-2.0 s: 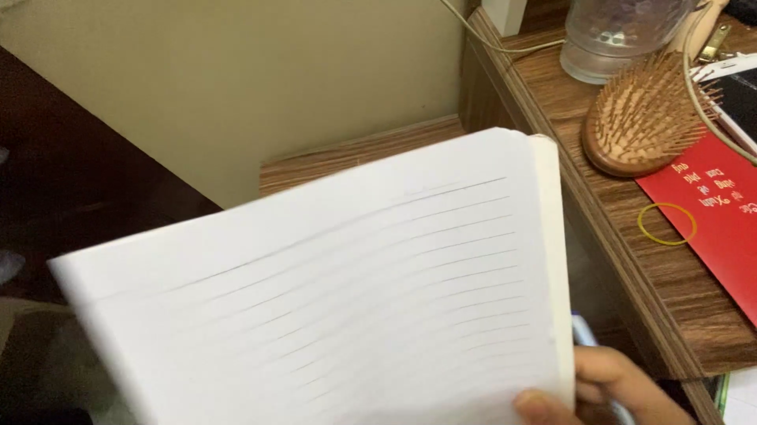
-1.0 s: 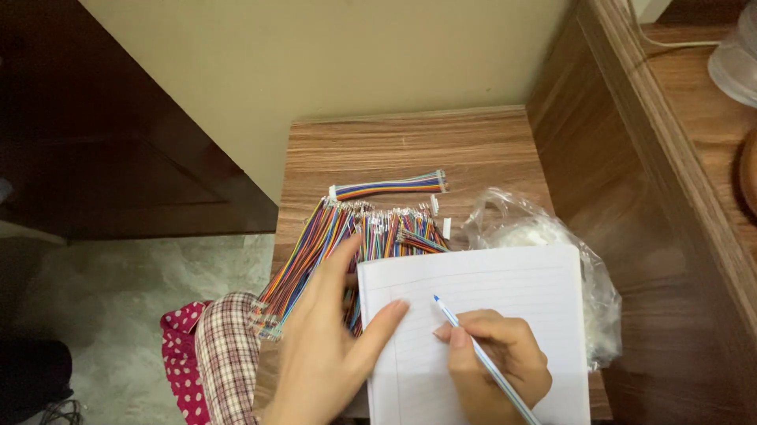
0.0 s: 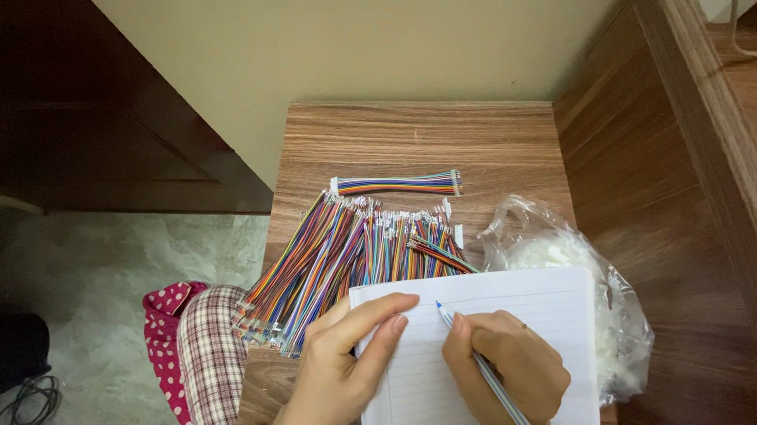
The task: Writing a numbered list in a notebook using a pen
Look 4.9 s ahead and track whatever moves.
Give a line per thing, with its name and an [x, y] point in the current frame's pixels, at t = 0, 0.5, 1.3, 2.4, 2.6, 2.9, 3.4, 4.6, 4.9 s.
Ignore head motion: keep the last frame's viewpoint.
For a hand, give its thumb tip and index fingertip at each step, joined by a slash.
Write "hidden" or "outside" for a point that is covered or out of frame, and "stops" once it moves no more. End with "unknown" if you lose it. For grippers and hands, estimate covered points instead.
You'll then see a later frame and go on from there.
blue striped ballpoint pen: [485, 369] [484, 366] [493, 366] [513, 365] [515, 362] [515, 362] [515, 361] [521, 363] [536, 364]
right hand: [464, 312]/[461, 339] [459, 309]/[456, 333] [468, 304]/[468, 338] [487, 306]/[486, 343] [489, 304]/[493, 342] [486, 303]/[486, 337] [489, 304]/[488, 342] [496, 303]/[494, 334] [512, 302]/[501, 328]

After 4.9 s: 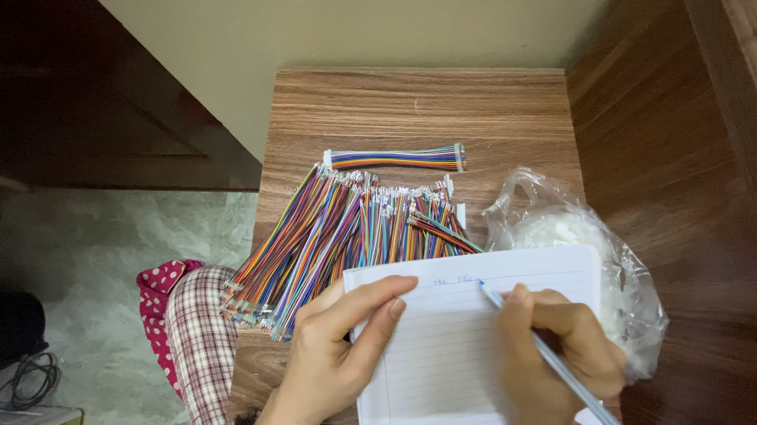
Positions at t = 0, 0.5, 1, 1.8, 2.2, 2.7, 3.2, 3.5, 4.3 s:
blue striped ballpoint pen: [549, 354] [548, 354] [551, 355] [556, 355] [562, 354] [565, 354] [569, 355] [565, 352] [587, 355]
right hand: [524, 288]/[512, 315] [524, 287]/[519, 320] [526, 287]/[519, 320] [531, 284]/[522, 319] [535, 283]/[525, 314] [537, 283]/[532, 320] [542, 284]/[533, 314] [540, 283]/[535, 312] [560, 281]/[555, 314]

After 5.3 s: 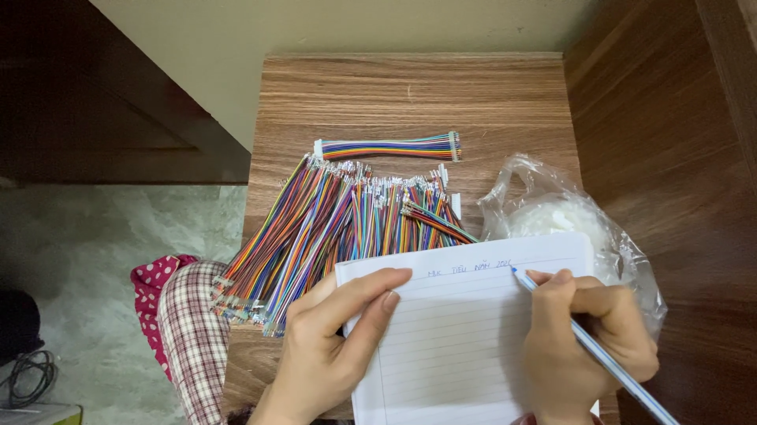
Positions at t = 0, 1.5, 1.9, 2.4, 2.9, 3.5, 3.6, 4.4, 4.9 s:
blue striped ballpoint pen: [594, 347] [437, 354] [443, 352] [450, 353] [452, 353] [458, 350] [455, 349] [477, 349] [480, 352]
left hand: [388, 301]/[402, 276] [365, 291]/[381, 243] stops
right hand: [563, 272]/[550, 310] [409, 293]/[417, 331] [420, 290]/[422, 328] [429, 291]/[433, 333] [434, 288]/[434, 329] [446, 290]/[439, 332] [440, 289]/[438, 326] [462, 287]/[454, 322] [461, 288]/[454, 322]

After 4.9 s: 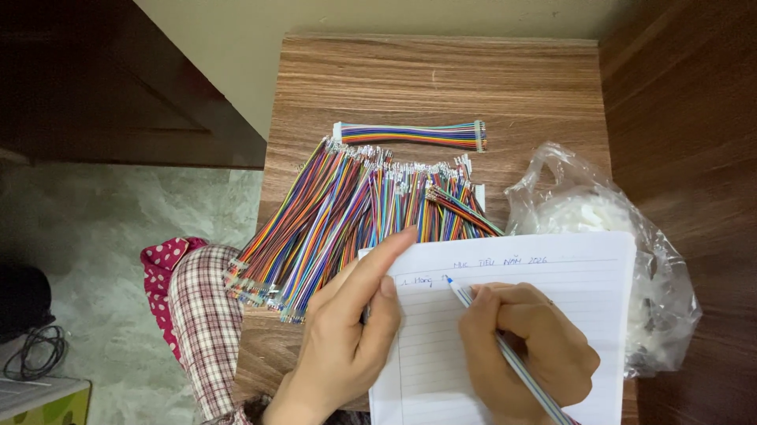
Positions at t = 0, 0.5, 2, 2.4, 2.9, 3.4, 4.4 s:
blue striped ballpoint pen: [509, 353] [512, 356] [521, 352] [521, 349] [563, 347] [538, 351] [548, 351]
right hand: [489, 285]/[482, 320] [491, 286]/[483, 321] [512, 284]/[499, 332] [508, 277]/[495, 317] [517, 278]/[531, 318] [516, 277]/[504, 302] [526, 279]/[513, 297]

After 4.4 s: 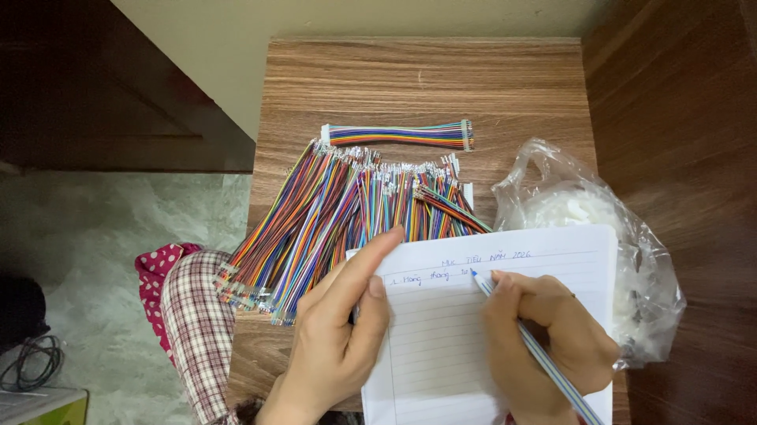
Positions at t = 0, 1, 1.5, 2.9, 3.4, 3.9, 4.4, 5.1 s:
blue striped ballpoint pen: [535, 347] [548, 347] [547, 343] [561, 348] [578, 350] [579, 344] stops
right hand: [512, 277]/[500, 295] [522, 276]/[511, 302] [525, 272]/[513, 298] [548, 274]/[527, 310] [554, 271]/[532, 299] [556, 267]/[541, 298] [557, 270]/[541, 299] [557, 269]/[540, 282]

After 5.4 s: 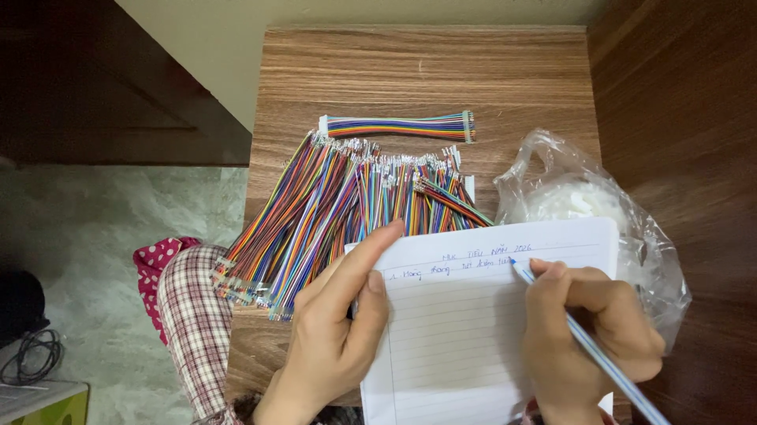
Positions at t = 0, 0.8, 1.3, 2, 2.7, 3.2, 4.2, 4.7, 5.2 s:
blue striped ballpoint pen: [585, 339] [602, 340] [603, 340] [627, 340] [623, 339] [622, 338] [638, 336] [497, 361] [443, 357]
right hand: [566, 261]/[550, 290] [578, 264]/[560, 301] [579, 265]/[560, 305] [601, 264]/[580, 306] [594, 264]/[577, 309] [601, 262]/[581, 304] [609, 265]/[595, 308] [466, 307]/[484, 326] [413, 307]/[424, 335]

